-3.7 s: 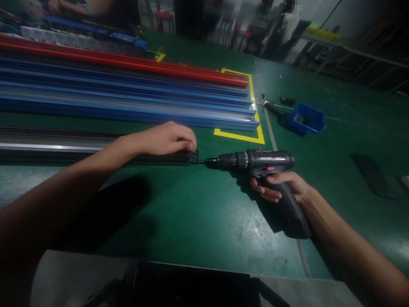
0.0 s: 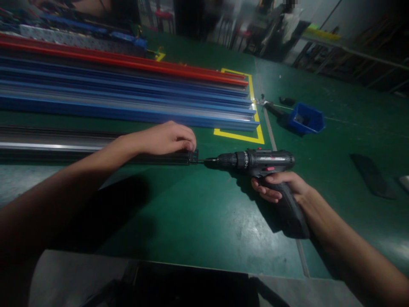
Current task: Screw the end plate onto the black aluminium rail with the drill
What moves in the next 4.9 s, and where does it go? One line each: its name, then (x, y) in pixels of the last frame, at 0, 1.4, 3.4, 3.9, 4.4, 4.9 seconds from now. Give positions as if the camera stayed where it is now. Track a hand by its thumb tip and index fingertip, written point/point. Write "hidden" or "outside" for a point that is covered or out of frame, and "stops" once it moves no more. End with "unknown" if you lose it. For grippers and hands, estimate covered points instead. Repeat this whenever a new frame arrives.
black cordless drill: (266, 162) (266, 162) (321, 152) (323, 147) (316, 148) (307, 152)
black aluminium rail with end plate: (89, 146) (86, 146) (15, 146) stops
left hand: (193, 146)/(192, 153) (194, 146)/(193, 153) (282, 241)/(281, 230) (255, 152)/(253, 145) (246, 146)/(248, 148) (229, 136)/(233, 136)
right hand: (268, 180)/(257, 186) (267, 181)/(260, 186) (311, 169)/(297, 159) (317, 162)/(305, 149) (309, 165)/(300, 153) (298, 170)/(290, 159)

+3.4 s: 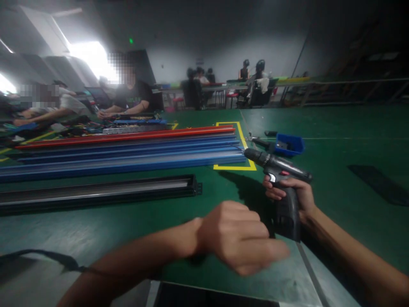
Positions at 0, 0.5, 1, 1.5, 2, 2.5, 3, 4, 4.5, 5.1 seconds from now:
black cordless drill: (281, 169) (286, 165) (279, 167) (273, 171) (258, 182) (244, 174) (246, 178) stops
left hand: (262, 241)/(265, 236) (246, 178)/(245, 173) (239, 175)/(243, 176) (220, 169)/(224, 169) (185, 162)/(185, 161) (181, 164)/(182, 163) (184, 166)/(185, 165) (187, 170)/(188, 168) (188, 172)/(188, 170) (184, 168)/(182, 159)
right hand: (280, 183)/(269, 177) (287, 177)/(277, 169) (281, 180)/(271, 172) (274, 185)/(265, 178) (261, 200)/(248, 197) (247, 190)/(237, 189) (250, 196)/(239, 195) (250, 196)/(237, 196) (251, 197)/(237, 198) (252, 194)/(241, 194)

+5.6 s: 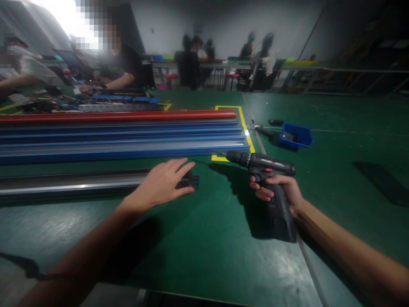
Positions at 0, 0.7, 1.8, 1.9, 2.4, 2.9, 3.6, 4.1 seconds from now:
black cordless drill: (266, 165) (267, 165) (262, 173) (262, 173) (261, 173) (258, 175) stops
black aluminium rail with end plate: (91, 186) (91, 192) (93, 192) (93, 192) (95, 192) stops
left hand: (193, 188)/(194, 164) (192, 199)/(192, 176) stops
right hand: (266, 181)/(255, 178) (269, 182)/(257, 181) (270, 194)/(255, 195) (269, 193)/(255, 195) (268, 193)/(254, 195) (266, 194)/(252, 196) (265, 194)/(251, 197) (265, 194)/(248, 196)

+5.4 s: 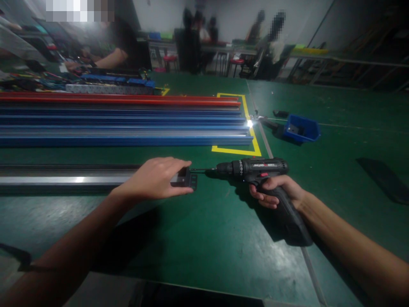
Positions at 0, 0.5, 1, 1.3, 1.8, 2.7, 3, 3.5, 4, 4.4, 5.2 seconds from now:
black aluminium rail with end plate: (91, 180) (91, 180) (86, 180) (84, 180) (69, 182) (45, 185) (52, 182) (50, 182) (61, 181) (66, 181) (73, 181)
left hand: (191, 189)/(190, 164) (190, 190)/(189, 164) (191, 190)/(190, 164) (190, 190)/(190, 165) (191, 190)/(192, 160) (198, 152)/(194, 154) (191, 165)/(185, 169) (190, 163)/(177, 169) stops

